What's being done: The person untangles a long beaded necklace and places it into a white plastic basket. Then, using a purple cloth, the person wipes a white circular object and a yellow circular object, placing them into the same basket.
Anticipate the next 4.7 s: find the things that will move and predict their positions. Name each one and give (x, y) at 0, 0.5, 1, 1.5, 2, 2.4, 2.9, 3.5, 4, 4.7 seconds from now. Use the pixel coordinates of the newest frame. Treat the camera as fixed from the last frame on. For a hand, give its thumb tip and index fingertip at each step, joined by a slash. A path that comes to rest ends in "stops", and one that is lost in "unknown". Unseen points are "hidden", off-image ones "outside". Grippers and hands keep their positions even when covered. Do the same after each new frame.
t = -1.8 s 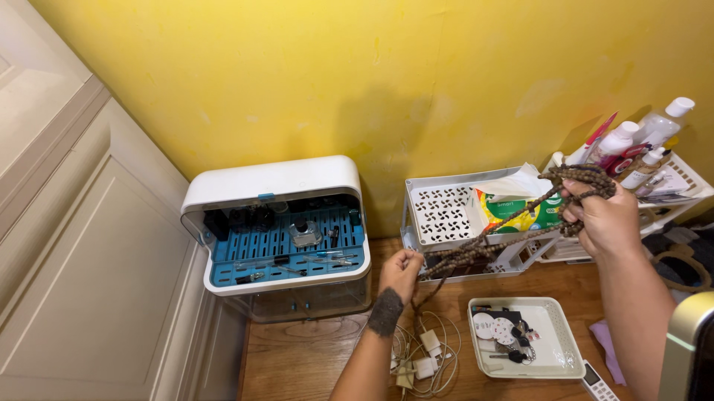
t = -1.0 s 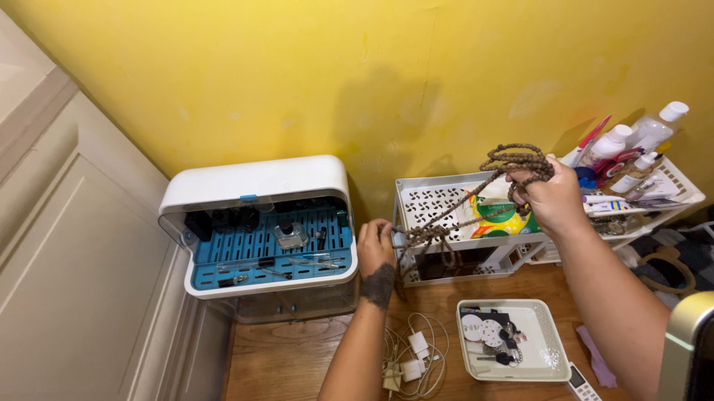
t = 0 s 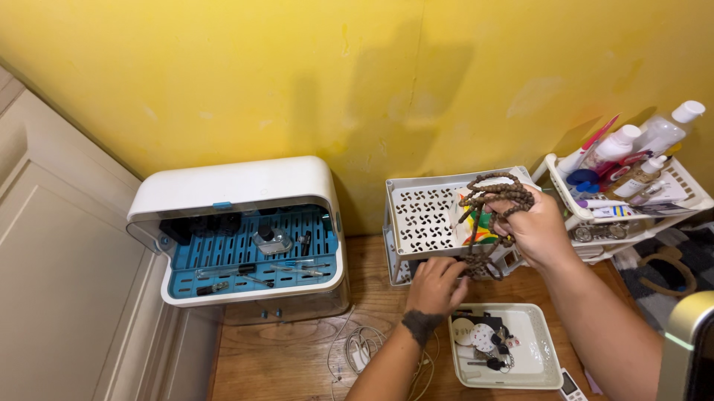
long brown beaded necklace: (486, 214) (499, 201) (518, 219) (480, 248) (458, 262) (450, 275) (456, 263) (495, 251) (484, 258) (513, 252)
left hand: (463, 279)/(464, 265) (448, 263)/(446, 255) (405, 257)/(401, 251) (415, 250)/(415, 245) (425, 247)/(429, 241) (435, 247)/(439, 242) (403, 259)/(405, 256) (392, 301)/(391, 296) (457, 288)/(456, 271) (409, 277)/(413, 273)
right hand: (494, 205)/(492, 197) (518, 188)/(517, 182) (568, 192)/(566, 186) (536, 222)/(537, 212) (479, 264)/(475, 233) (453, 294)/(451, 269) (488, 238)/(483, 228) (537, 199)/(524, 201) (508, 215)/(493, 216) (567, 181)/(560, 181)

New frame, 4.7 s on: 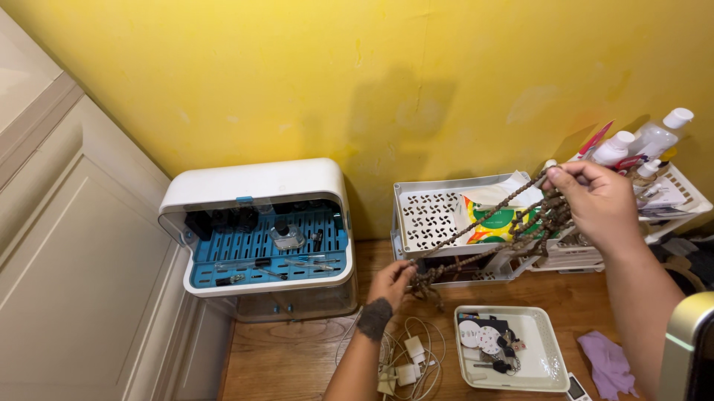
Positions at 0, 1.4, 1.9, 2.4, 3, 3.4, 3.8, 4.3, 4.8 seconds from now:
long brown beaded necklace: (508, 243) (469, 281) (495, 245) (562, 220) (503, 270) (440, 304) (406, 324) (421, 300) (436, 289)
left hand: (411, 270)/(415, 267) (476, 256)/(477, 245) (435, 262)/(432, 261) (357, 254)/(357, 251) (337, 322)/(335, 328) (351, 344)/(345, 345) (404, 295)/(422, 279) (420, 294)/(427, 282) (430, 287)/(431, 277)
right hand: (552, 174)/(547, 175) (469, 266)/(460, 249) (519, 194)/(523, 214) (595, 160)/(597, 189) (504, 235)/(515, 242) (436, 282)/(447, 282) (395, 318)/(414, 316) (418, 280)/(424, 274) (442, 296)/(447, 282)

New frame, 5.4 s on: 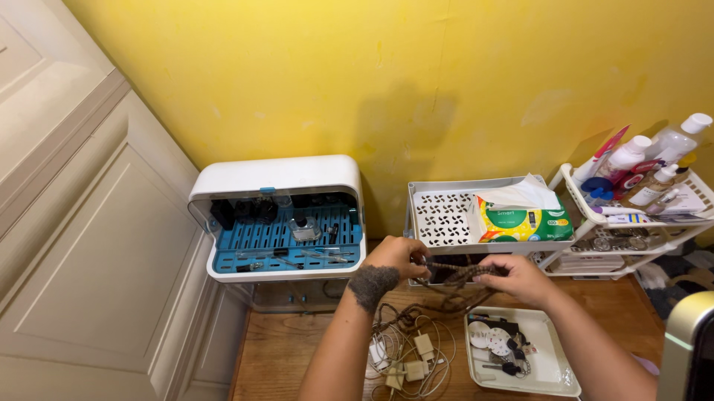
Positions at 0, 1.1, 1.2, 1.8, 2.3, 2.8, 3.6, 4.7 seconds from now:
long brown beaded necklace: (448, 285) (427, 319) (421, 316) (405, 314) (410, 317) (435, 297) (438, 314) (478, 234)
left hand: (429, 275)/(428, 256) (445, 255)/(452, 242) (441, 264)/(446, 252) (398, 265)/(397, 247) (424, 247)/(422, 237) (458, 263)/(464, 264) (474, 242)/(472, 237) (472, 267)/(469, 268)
right hand: (479, 281)/(477, 277) (418, 288)/(422, 272) (416, 284)/(419, 268) (423, 259)/(414, 262) (436, 257)/(428, 256) (462, 220)/(447, 224) (489, 239)/(478, 227) (481, 228)/(481, 231)

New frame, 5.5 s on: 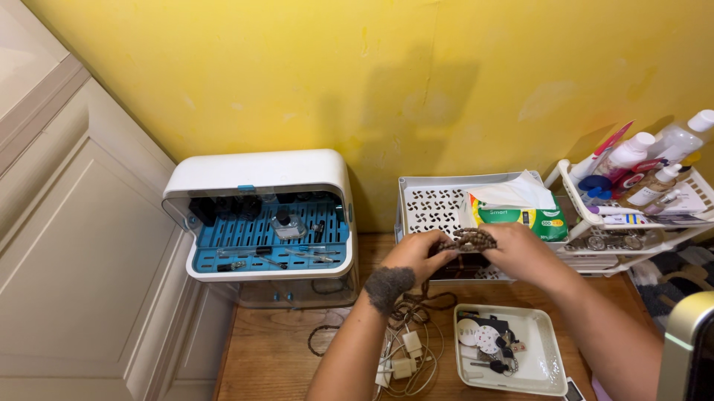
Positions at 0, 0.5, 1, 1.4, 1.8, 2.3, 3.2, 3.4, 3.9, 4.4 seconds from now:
long brown beaded necklace: (466, 243) (467, 247) (466, 225) (472, 197) (461, 233) (459, 245) (471, 212) (475, 216) (459, 221) (467, 188)
left hand: (453, 255)/(449, 246) (471, 227)/(471, 216) (437, 196)/(440, 187) (474, 278)/(470, 284) (445, 248)/(438, 256) (447, 240)/(441, 248) (460, 211)/(454, 210) (474, 205)/(470, 201) (442, 203)/(433, 194) (446, 269)/(443, 271)
right hand: (482, 246)/(477, 241) (461, 246)/(456, 244) (452, 225)/(451, 235) (466, 198)/(462, 195) (480, 240)/(473, 234) (455, 266)/(450, 261) (468, 219)/(463, 222) (461, 223)/(453, 211) (439, 235)/(444, 233) (459, 209)/(461, 206)

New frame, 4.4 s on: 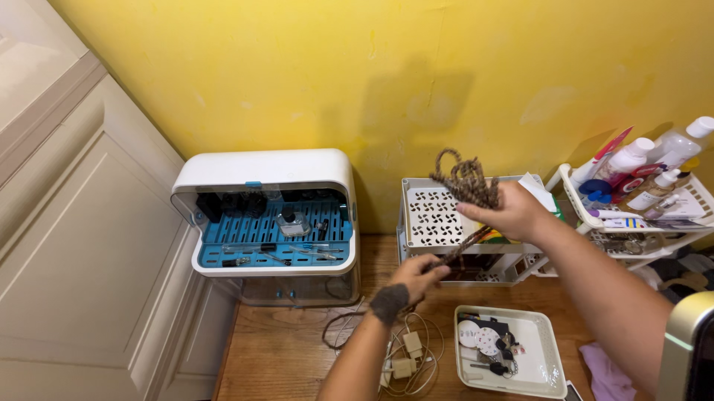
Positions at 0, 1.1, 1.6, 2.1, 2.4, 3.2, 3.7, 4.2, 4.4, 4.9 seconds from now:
long brown beaded necklace: (469, 192) (460, 205) (460, 212) (462, 231) (447, 224) (445, 238) (453, 256) (444, 228) (440, 236) (443, 236)
left hand: (447, 271)/(444, 273) (442, 266)/(440, 276) (444, 235)/(437, 231) (458, 210)/(454, 204) (427, 222)/(425, 218) (443, 270)/(441, 268) (443, 269)/(439, 263) (434, 264)/(435, 265) (427, 245)/(436, 241) (423, 231)/(429, 226)
right hand: (460, 211)/(462, 208) (471, 215)/(468, 208) (462, 226)/(456, 217) (443, 245)/(444, 224) (451, 234)/(448, 217) (451, 242)/(452, 240) (445, 270)/(438, 260) (459, 249)/(455, 235) (452, 252)/(444, 236) (435, 264)/(437, 235)

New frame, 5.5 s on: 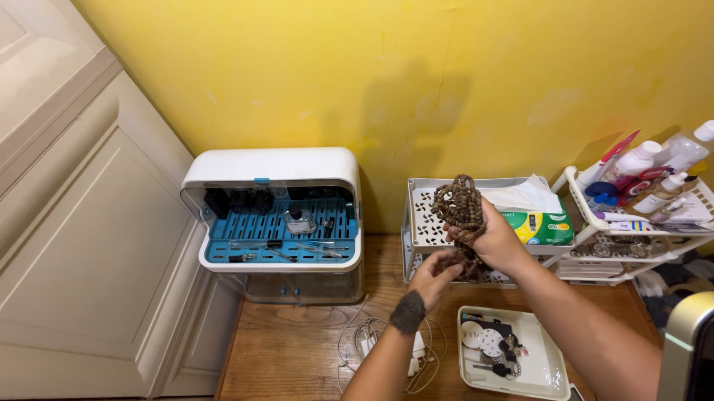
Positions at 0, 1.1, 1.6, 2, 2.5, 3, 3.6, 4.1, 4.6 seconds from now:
long brown beaded necklace: (461, 214) (457, 246) (416, 266) (408, 282) (419, 292) (430, 289) (440, 277) (441, 228) (434, 208)
left hand: (455, 267)/(451, 252) (402, 258)/(403, 253) (443, 281)/(442, 267) (415, 270)/(421, 265) (422, 282)/(429, 280) (426, 331)/(418, 251) (435, 288)/(429, 267) (435, 239)/(431, 219) (429, 216)/(424, 201)
right hand: (452, 229)/(454, 201) (453, 265)/(449, 242) (421, 291)/(423, 258) (420, 312)/(419, 267) (413, 312)/(423, 279) (431, 306)/(436, 289) (437, 283)/(434, 264) (444, 232)/(440, 216) (441, 214)/(432, 196)

